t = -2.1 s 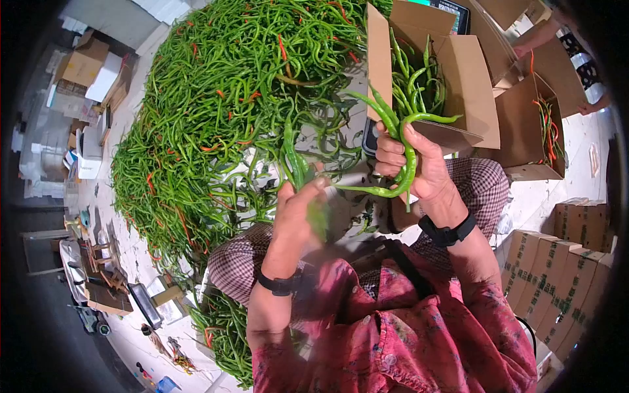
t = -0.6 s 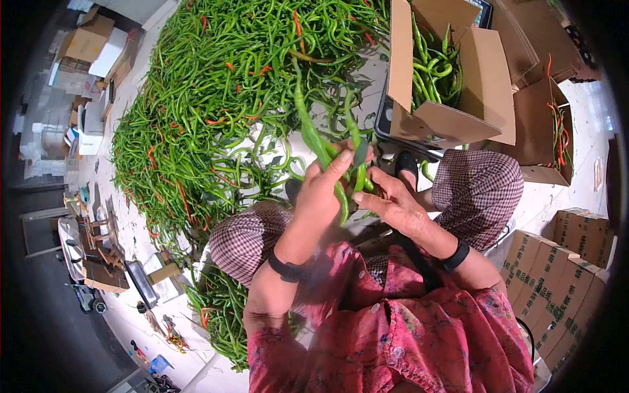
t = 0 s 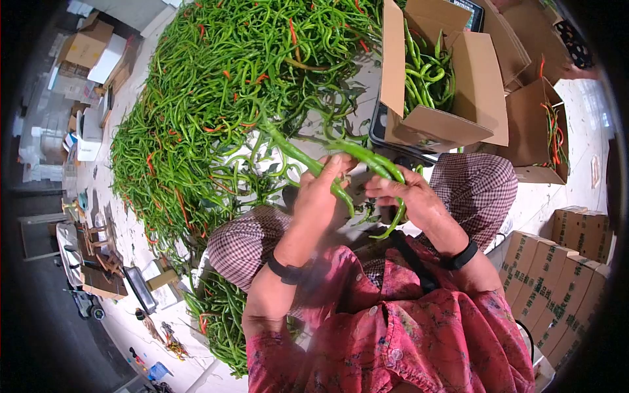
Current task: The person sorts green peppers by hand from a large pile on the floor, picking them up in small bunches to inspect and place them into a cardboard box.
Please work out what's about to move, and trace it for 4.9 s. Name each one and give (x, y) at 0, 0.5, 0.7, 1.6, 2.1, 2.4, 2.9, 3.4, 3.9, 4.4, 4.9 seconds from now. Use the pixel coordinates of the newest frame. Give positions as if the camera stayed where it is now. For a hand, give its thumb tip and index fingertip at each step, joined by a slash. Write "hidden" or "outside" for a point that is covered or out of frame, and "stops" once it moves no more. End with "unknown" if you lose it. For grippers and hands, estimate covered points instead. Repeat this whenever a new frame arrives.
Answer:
small bunch of green peppers: (381, 169) (378, 155) (371, 149) (389, 144) (404, 120) (418, 128) (394, 139) (352, 163) (386, 152) (415, 90) hidden
thick green pepper: (307, 162) (372, 155) (388, 148) (400, 149) (401, 176) (190, 268) hidden hidden hidden hidden hidden
left hand: (339, 159)/(347, 156) (370, 183)/(363, 169) (375, 195)/(362, 172) (378, 210)/(377, 187) (379, 245)/(385, 228) (225, 298)/(220, 282) (218, 299)/(211, 283) (345, 135)/(345, 123) (379, 130)/(377, 115) (423, 74)/(408, 58) (207, 172)/(212, 165)
right hand: (383, 180)/(376, 174) (380, 176)/(375, 160) (370, 166)/(366, 150) (394, 151)/(381, 133) (420, 125)/(398, 121) (428, 135)/(400, 118) (389, 170)/(384, 157) (382, 247)/(377, 228) (421, 176)/(405, 156) (456, 130)/(442, 121) (360, 163)/(353, 166)

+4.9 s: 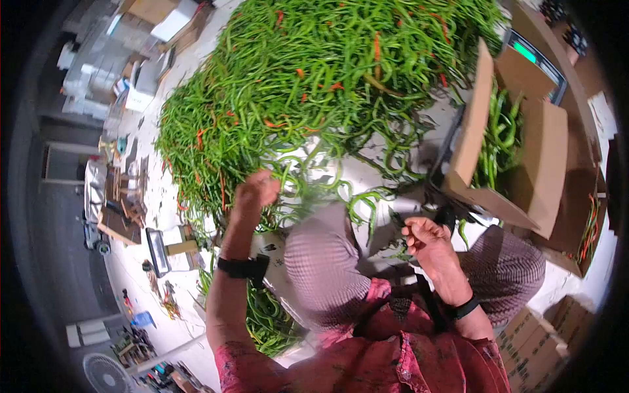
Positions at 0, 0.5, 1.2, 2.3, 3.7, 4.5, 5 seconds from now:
large bunch of green peppers: hidden hidden (235, 161) (246, 138) (292, 180) (291, 181) (314, 185)
long green pepper with orange tip: hidden hidden hidden (237, 91) (253, 115) (258, 116) (285, 109)
left hand: (263, 182)/(269, 174) (265, 198)/(263, 196) (245, 165)/(224, 165) (243, 136)/(247, 122) (273, 157)/(284, 139) (282, 171)/(285, 143) (314, 183)/(309, 144)
right hand: (417, 224)/(410, 223) (385, 231)/(384, 226) (369, 217)/(368, 218) (370, 206)/(368, 210) (424, 252)/(425, 252) (352, 267)/(356, 259) (438, 206)/(423, 208)

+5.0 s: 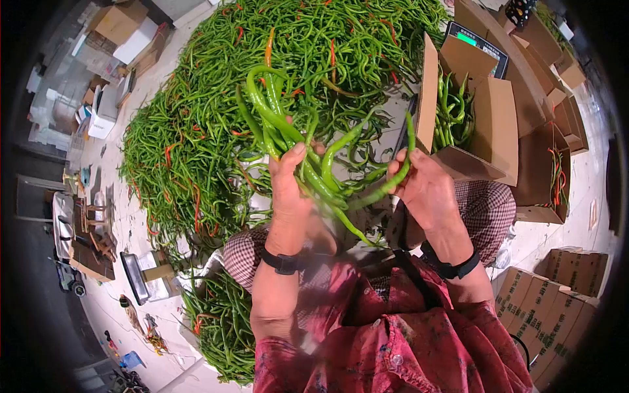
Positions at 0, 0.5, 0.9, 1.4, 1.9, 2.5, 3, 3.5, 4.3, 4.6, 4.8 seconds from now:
large bunch of green peppers: (300, 152) (326, 145) (311, 148) (283, 143) (308, 147) (345, 155) (357, 157) (331, 152) (341, 150) (320, 141) (315, 136)
pair of curved green peppers: (396, 177) (374, 165) (380, 174) (439, 153) hidden hidden hidden hidden hidden hidden hidden
curved green pepper: hidden hidden hidden hidden hidden (414, 148) (430, 143) (452, 144) hidden hidden hidden
long green pepper with orange tip: (272, 88) (326, 88) (298, 87) (256, 80) (297, 85) (356, 111) (387, 125) (339, 110) (389, 136) (392, 159) (376, 190)
left hand: (302, 147)/(291, 120) (341, 157)/(331, 132) (321, 152)/(309, 124) (293, 147)/(282, 115) (320, 161)/(313, 123) (356, 172)/(348, 148) (378, 182)/(366, 154) (352, 166)/(337, 135) (362, 167)/(357, 149) (345, 156)/(326, 128) (343, 149)/(326, 122)
right hand: (409, 151)/(398, 155) (359, 172)/(356, 162) (373, 175)/(365, 169) (448, 145)/(430, 137) (496, 122)/(491, 111) (418, 137)/(406, 142) (414, 149)/(408, 136) (466, 125)/(453, 116) (395, 140)/(378, 129) (422, 174)/(384, 162) (391, 198)/(369, 192)

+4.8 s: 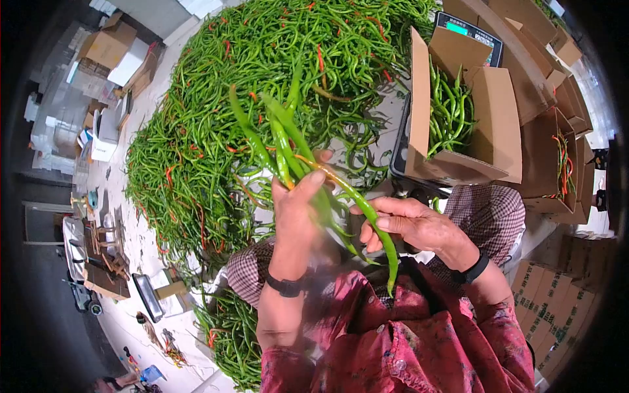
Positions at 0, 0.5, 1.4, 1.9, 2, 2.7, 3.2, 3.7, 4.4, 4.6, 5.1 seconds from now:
large bunch of green peppers: (293, 162) (275, 165) (295, 163) (309, 165) (298, 168) (335, 174) (319, 178) (322, 168) (327, 184) (329, 188) (377, 172)
long green pepper with orange tip: (366, 208) (365, 206) (458, 128) stops
slender green pepper: hidden hidden (301, 151) (321, 146) (342, 146) (398, 131) (435, 120) (480, 118) (272, 272) (423, 172) (427, 167)
green pepper with orange end: hidden hidden (311, 88) (334, 100) (309, 108) (369, 120) (412, 111) (464, 168) hidden hidden hidden
left hand: (322, 174)/(305, 145) (302, 164)/(281, 140) (315, 181)/(309, 141) (331, 182)/(331, 150) (319, 177)/(318, 146) (362, 199)/(356, 178) (352, 191)/(338, 155) (351, 178)/(336, 149) (264, 245)/(269, 215) (354, 194)/(340, 180) (391, 201)/(380, 181)
right hand: (377, 221)/(357, 213) (386, 226)/(367, 226) (488, 112)/(478, 104) (329, 161)/(335, 169) (336, 138)/(336, 154) (378, 109)/(378, 115) (445, 81)/(425, 81) (476, 120)/(454, 118) (250, 260)/(246, 260) (407, 169)/(398, 164) (409, 175)/(407, 170)

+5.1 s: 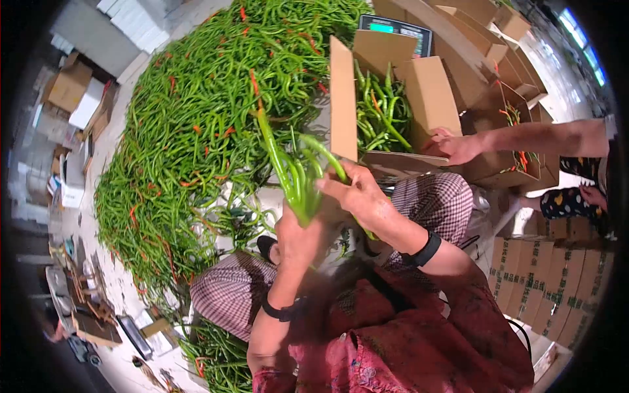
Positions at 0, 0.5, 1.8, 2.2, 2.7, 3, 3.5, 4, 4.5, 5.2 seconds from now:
large bunch of green peppers: (299, 187) (264, 216) (283, 190) (281, 192) (277, 190) (278, 190) (272, 192) (288, 205) (310, 221) (344, 237)
few long green peppers: hidden (393, 152) (421, 111) (414, 121) (402, 117) (400, 114) hidden hidden hidden hidden
left hand: (318, 211)/(304, 194) (283, 213)/(273, 202) (284, 184)/(282, 179) (286, 184)/(290, 191) (286, 180)/(284, 181) (285, 177)/(282, 176) (279, 174)/(278, 172) (293, 192)/(301, 199) (327, 218)/(326, 212) (372, 255)/(363, 231)
right hand: (320, 184)/(322, 179) (397, 145)/(389, 145) (421, 100)/(415, 94) (412, 110)/(408, 104) (404, 102)/(399, 99) (400, 91)/(391, 92) (532, 172)/(522, 160) (546, 177)/(545, 168) (437, 229)/(417, 225) (397, 185)/(374, 185)

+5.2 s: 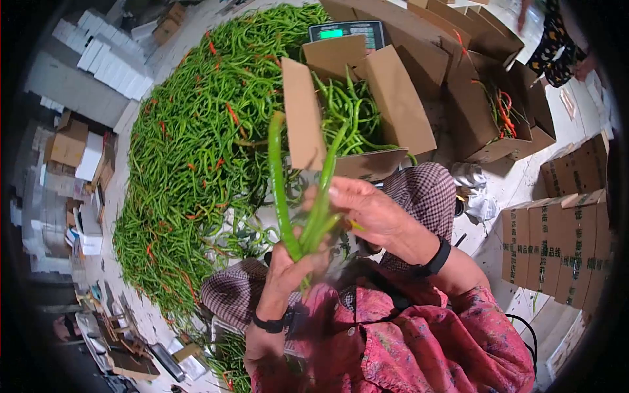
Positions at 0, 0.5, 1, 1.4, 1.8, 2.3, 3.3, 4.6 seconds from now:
large bunch of green peppers: (298, 241) (247, 248) (240, 244) (245, 240) (229, 229) (224, 232) (223, 226) (206, 201)
long green pepper: (324, 187) (354, 128) (371, 86) hidden hidden hidden hidden hidden
thin green pepper: hidden hidden hidden (278, 276) (276, 267) (284, 269) (307, 223) hidden
left hand: (322, 254)/(320, 233) (264, 256)/(266, 232) (255, 255)/(266, 230) (251, 249)/(272, 226) (219, 221)/(239, 207) (215, 225)/(227, 207) (222, 215)/(216, 202) (229, 204)/(202, 193)
right hand: (328, 188)/(308, 192) (370, 127)/(339, 118) (381, 89)/(363, 82) (291, 197)/(280, 191) (268, 262)/(261, 233) (271, 260)/(273, 252) (298, 219)/(291, 213) (222, 200)/(214, 193)

